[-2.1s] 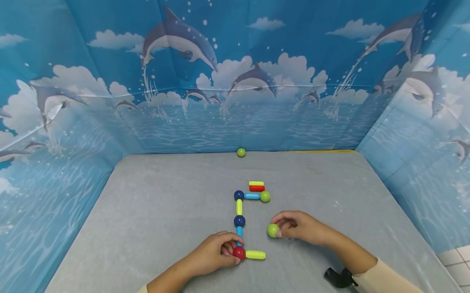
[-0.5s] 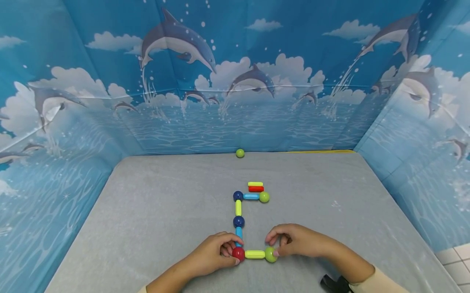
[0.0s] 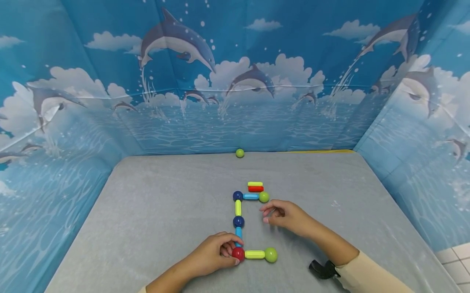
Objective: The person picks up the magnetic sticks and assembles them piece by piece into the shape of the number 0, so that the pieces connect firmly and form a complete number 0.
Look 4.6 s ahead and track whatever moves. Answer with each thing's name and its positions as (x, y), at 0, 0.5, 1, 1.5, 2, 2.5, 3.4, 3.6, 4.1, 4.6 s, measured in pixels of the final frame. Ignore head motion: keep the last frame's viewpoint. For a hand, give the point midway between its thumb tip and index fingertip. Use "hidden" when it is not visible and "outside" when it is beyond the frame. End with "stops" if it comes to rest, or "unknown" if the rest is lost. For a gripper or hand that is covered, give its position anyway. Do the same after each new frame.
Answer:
yellow-green magnetic stick: (255, 184) (255, 184) (255, 184) (255, 184) (255, 183) (256, 181) (264, 172) (265, 174) (263, 186) (266, 199)
right hand: (270, 216) (268, 195) (267, 184) (265, 182) (264, 184) (265, 183) (273, 171) (274, 173) (271, 183) (271, 193)

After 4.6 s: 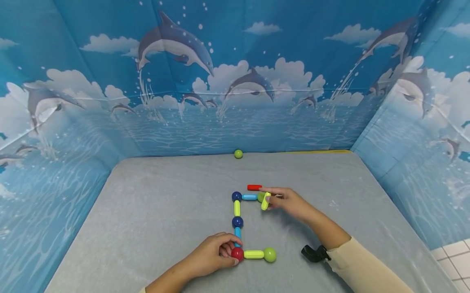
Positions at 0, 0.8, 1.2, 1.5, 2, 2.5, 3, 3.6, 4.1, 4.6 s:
yellow-green magnetic stick: (266, 201) (267, 230) (267, 236) stops
right hand: (270, 195) (272, 224) (272, 229) (272, 231) (272, 229) (275, 217) (272, 198) (268, 179) (262, 167) (254, 162)

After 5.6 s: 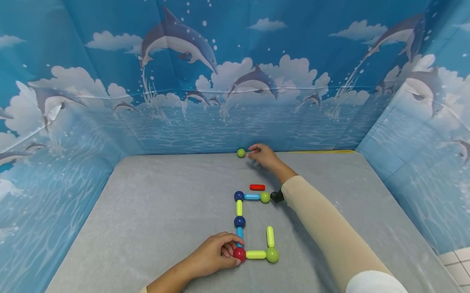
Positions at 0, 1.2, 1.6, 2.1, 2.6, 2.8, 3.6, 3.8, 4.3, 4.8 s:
green magnetic ball: (241, 153) (241, 152) (242, 156) (246, 154) (252, 153) (254, 157) (264, 178) (268, 184) (271, 200) (271, 213)
right hand: (254, 152) (248, 150) (249, 155) (254, 154) (259, 154) (261, 157) (272, 178) (275, 184) (279, 201) (278, 213)

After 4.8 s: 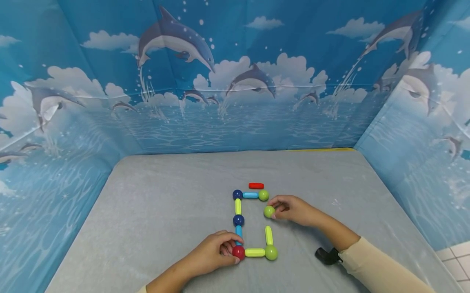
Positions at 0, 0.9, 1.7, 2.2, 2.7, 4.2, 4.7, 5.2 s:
left hand: (249, 252) (266, 250) (276, 252) (278, 254) stops
right hand: (277, 211) (276, 215) (276, 215) (276, 215) (276, 216) (274, 204) (271, 186) (265, 182)

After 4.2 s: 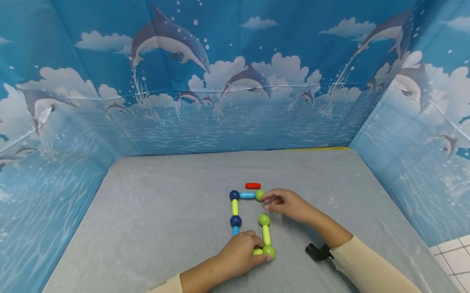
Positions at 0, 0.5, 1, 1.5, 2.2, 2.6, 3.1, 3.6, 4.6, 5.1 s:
red magnetic stick: (253, 186) (253, 186) (253, 186) (252, 186) (254, 183) (259, 177) (264, 179) (266, 189) (263, 206) (264, 206)
right hand: (271, 204) (268, 186) (262, 183) (260, 184) (263, 182) (268, 177) (271, 176) (274, 189) (270, 204) (270, 205)

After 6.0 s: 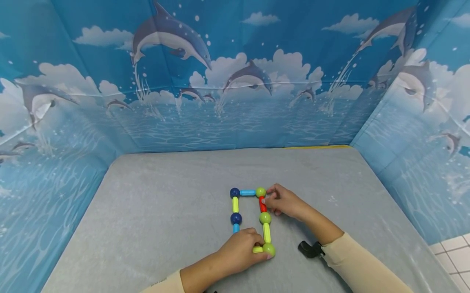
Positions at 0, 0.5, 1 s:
left hand: (275, 253) (261, 227) (249, 215)

